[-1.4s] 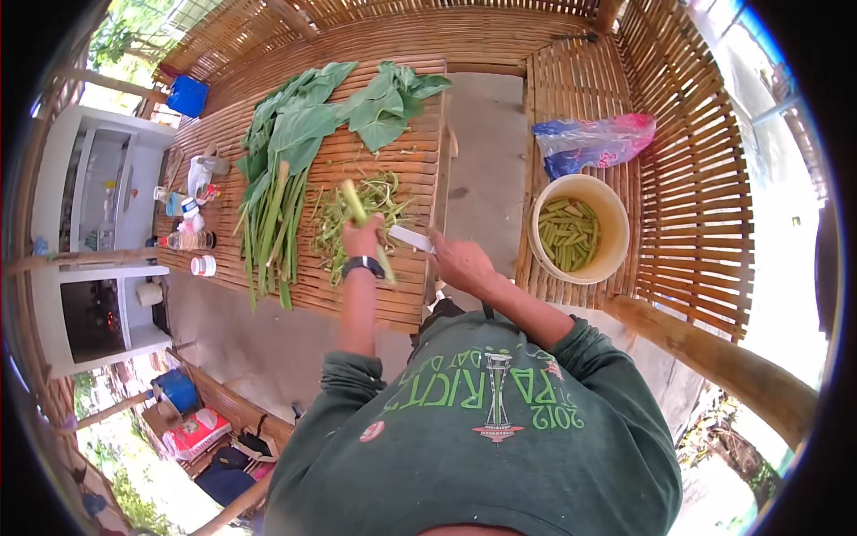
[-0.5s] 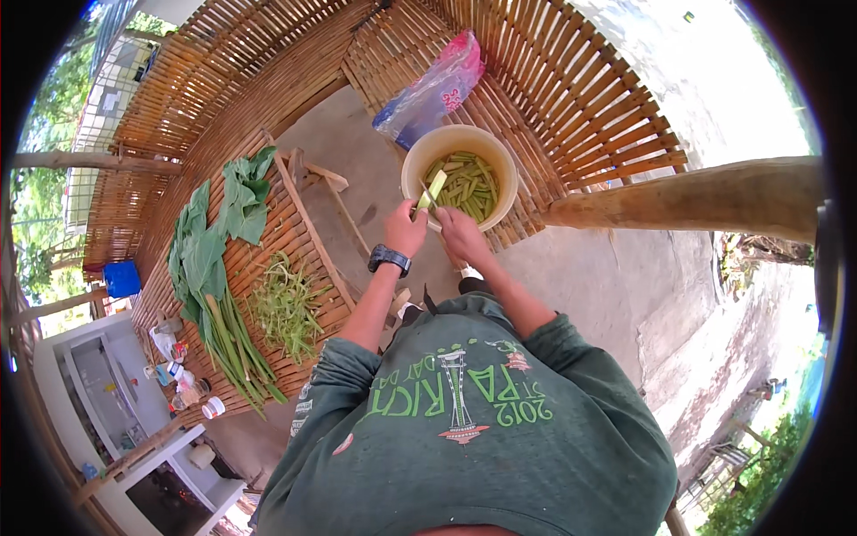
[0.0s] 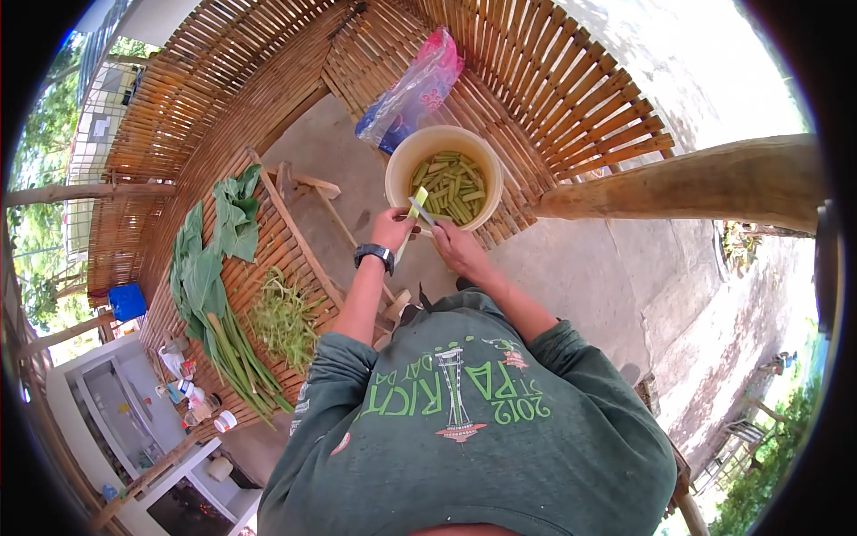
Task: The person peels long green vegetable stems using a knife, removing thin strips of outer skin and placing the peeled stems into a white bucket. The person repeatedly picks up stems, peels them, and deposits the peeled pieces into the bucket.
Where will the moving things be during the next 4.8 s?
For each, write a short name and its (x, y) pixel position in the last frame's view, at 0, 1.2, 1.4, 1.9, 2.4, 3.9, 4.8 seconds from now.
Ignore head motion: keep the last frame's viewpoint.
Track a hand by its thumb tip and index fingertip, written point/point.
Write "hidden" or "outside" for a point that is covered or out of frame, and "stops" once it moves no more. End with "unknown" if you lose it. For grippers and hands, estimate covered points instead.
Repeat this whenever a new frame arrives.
kitchen knife with dark handle: (428, 221) (442, 216) (431, 229) (445, 231) (459, 250) hidden (273, 328)
slender green stem section: hidden hidden hidden hidden hidden (292, 370) (263, 346)
thick green stem section with brownish base: (220, 334) (220, 334) (220, 334) (220, 334) (220, 334) (258, 314) hidden
left hand: (413, 219)/(412, 211) (412, 221)/(407, 205) (412, 223)/(405, 211) (420, 194)/(401, 181) (335, 269)/(331, 263) (286, 344)/(273, 340) (270, 346)/(255, 342)
right hand: (436, 228)/(436, 225) (448, 225)/(449, 227) (441, 240)/(441, 234) (446, 239)/(451, 246) (459, 246)/(469, 261) (279, 337)/(295, 334) (274, 317)/(282, 331)

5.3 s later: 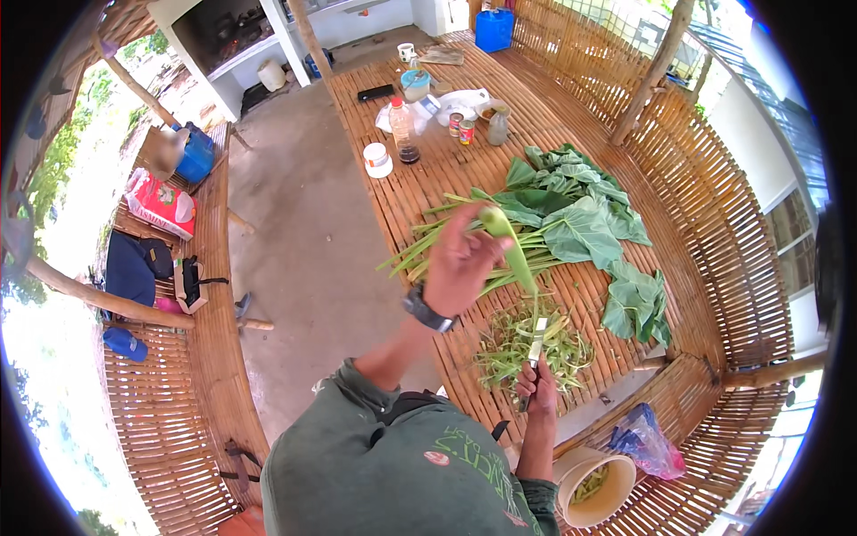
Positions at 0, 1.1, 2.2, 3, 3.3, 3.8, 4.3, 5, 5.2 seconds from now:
kitchen knife with dark handle: (534, 352) (518, 362) (619, 367) (544, 363) (517, 369) (632, 379) (524, 361) (583, 365) (652, 370)
slender green stem section: (513, 251) (529, 317) (517, 345) (507, 330) (524, 330) (505, 333) (521, 325) (526, 333) (521, 342)
left hand: (505, 246)/(492, 209) (526, 308)/(534, 318) (510, 336)/(512, 346) (501, 322)/(505, 334) (518, 321)/(522, 334) (499, 324)/(502, 339) (517, 315)/(525, 326) (521, 322)/(525, 336) (513, 330)/(514, 345)
right hand: (543, 357)/(535, 354) (516, 379)/(535, 355) (613, 380)/(613, 366) (545, 375)/(565, 363) (517, 380)/(538, 355) (622, 385)/(625, 373) (528, 379)/(545, 356) (583, 374)/(584, 360) (645, 381)/(650, 368)

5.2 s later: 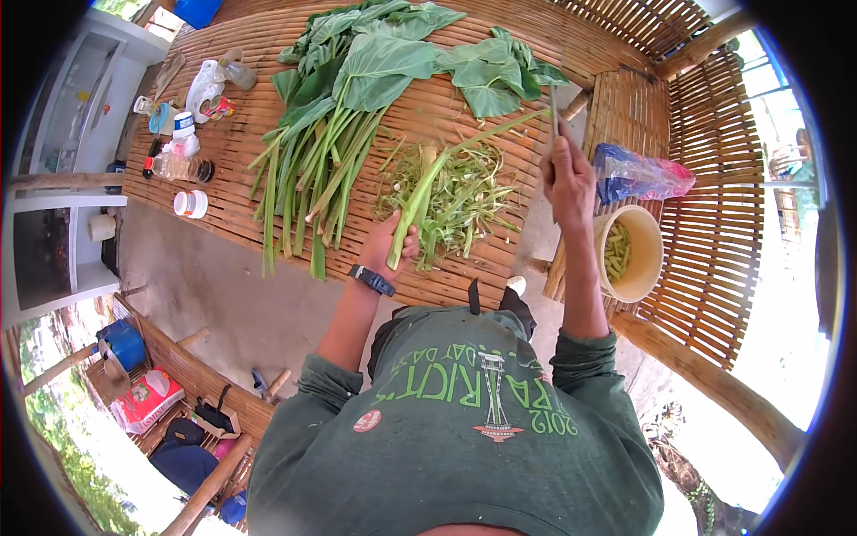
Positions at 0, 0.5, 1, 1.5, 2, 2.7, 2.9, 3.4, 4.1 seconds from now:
kitchen knife with dark handle: (554, 123) (529, 142) (453, 198) (422, 238) (407, 235) (466, 187) (412, 236) (488, 172) (413, 257)
slender green stem section: (412, 210) (402, 209) (398, 197) (401, 195) (401, 189) (388, 198) (397, 196) (405, 199) (401, 202)
left hand: (394, 209)/(409, 219) (385, 212)/(408, 214) (392, 193)/(402, 184) (390, 177)/(401, 177) (383, 176)/(403, 179) (380, 187)/(393, 189) (387, 183)/(402, 187) stops
right hand: (556, 141)/(552, 123) (527, 156)/(525, 138) (463, 213)/(471, 183) (437, 254)/(438, 213) (426, 251)/(414, 222) (478, 205)/(483, 177) (430, 251)/(427, 211) (486, 195)/(483, 169) (424, 272)/(417, 232)

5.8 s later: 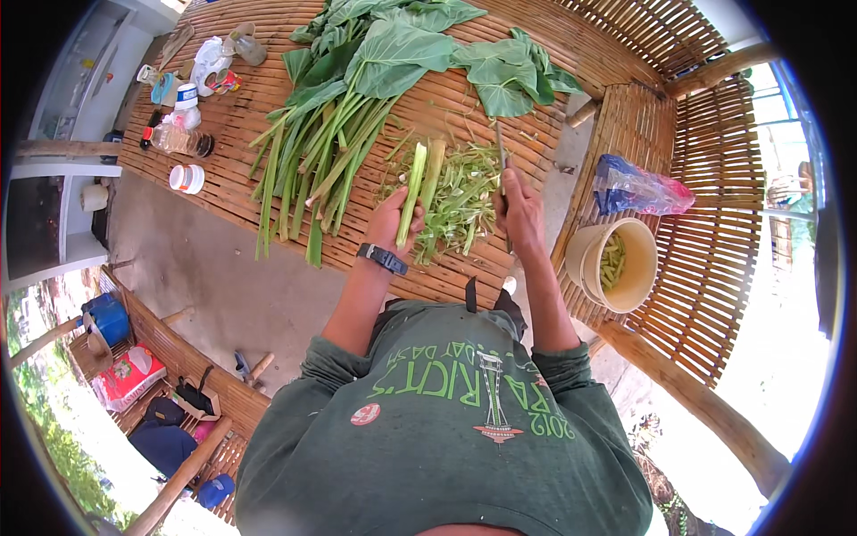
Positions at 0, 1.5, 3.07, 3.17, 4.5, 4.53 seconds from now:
kitchen knife with dark handle: (502, 158) (425, 189) (613, 264) (612, 269) (581, 315) (581, 314)
slender green stem section: (411, 194) (418, 212) (618, 262) (622, 263) hidden hidden
left hand: (403, 185)/(413, 194) (405, 205)/(418, 201) (617, 262)/(610, 253) (623, 268)/(616, 260) (582, 227)/(578, 213) (563, 216)/(558, 202)
right hand: (502, 177)/(494, 169) (433, 205)/(434, 176) (612, 271)/(601, 272) (610, 278)/(598, 279) (582, 319)/(572, 320) (581, 319)/(571, 322)

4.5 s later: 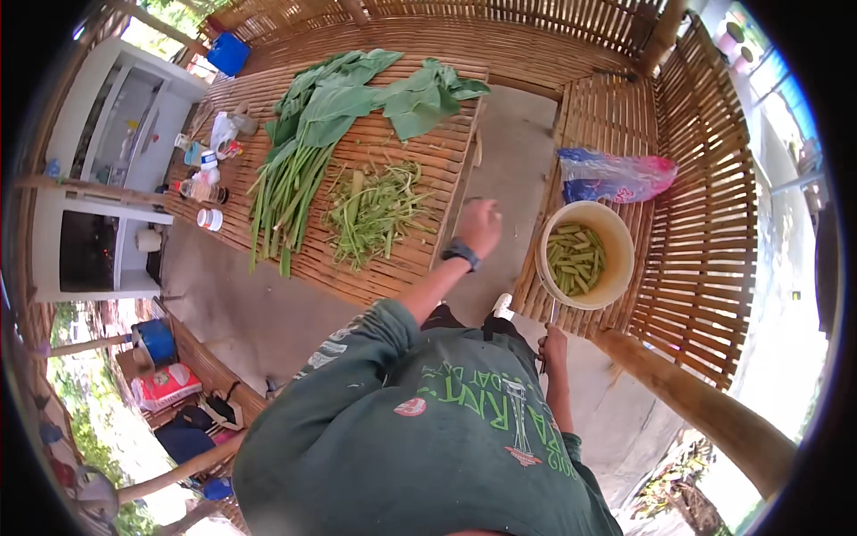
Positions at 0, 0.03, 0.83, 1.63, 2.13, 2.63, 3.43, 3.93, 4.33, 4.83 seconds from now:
kitchen knife with dark handle: (552, 319) (551, 318) (464, 277) (333, 213) (328, 225) (414, 131) (323, 233) (414, 124) (317, 228) (336, 200)
thick green stem section with brownish base: (355, 196) (355, 196) (336, 180) (336, 203) (341, 214) (332, 232) (344, 222) (327, 238) (342, 220) (341, 223)
left hand: (502, 216)/(498, 204) (477, 209)/(473, 198) (340, 187)/(333, 169) (305, 189)/(318, 189) (327, 195)/(341, 200) (325, 215)/(335, 224) (333, 203)/(345, 209) (319, 219)/(333, 226) (331, 206)/(343, 208) (331, 203)/(346, 212)
right hand: (551, 323)/(543, 326) (549, 323)/(541, 328) (461, 271)/(462, 272) (336, 229)/(345, 200) (328, 233)/(334, 223) (394, 146)/(405, 144) (324, 242)/(328, 232) (393, 143)/(403, 143) (320, 240)/(326, 213) (338, 201)/(346, 191)

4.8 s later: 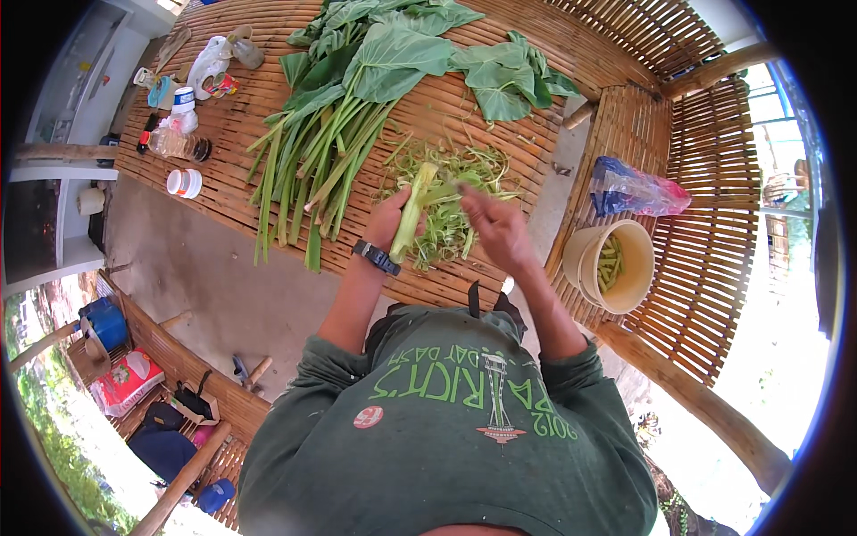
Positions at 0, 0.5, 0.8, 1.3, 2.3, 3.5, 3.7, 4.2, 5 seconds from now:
kitchen knife with dark handle: (453, 197) (489, 157) (418, 231) (435, 205) (410, 245) (446, 188) (428, 201) (415, 231) (509, 146)
thick green stem section with brownish base: (411, 212) (396, 210) (399, 199) (403, 193) (401, 197) (408, 189) (420, 202) (402, 190) (407, 189)
left hand: (403, 185)/(422, 199) (383, 186)/(405, 191) (383, 180)/(405, 184) (386, 173)/(408, 180) (394, 179)/(413, 191) (404, 194)/(407, 179) (401, 197)/(417, 190) (393, 181)/(410, 184) (395, 175)/(414, 185)
right hand: (465, 203)/(461, 186) (496, 171)/(505, 141) (429, 245)/(433, 203) (447, 220)/(443, 199) (421, 259)/(414, 219) (447, 200)/(447, 180) (432, 215)/(427, 199) (424, 248)/(424, 209) (513, 157)/(509, 142)

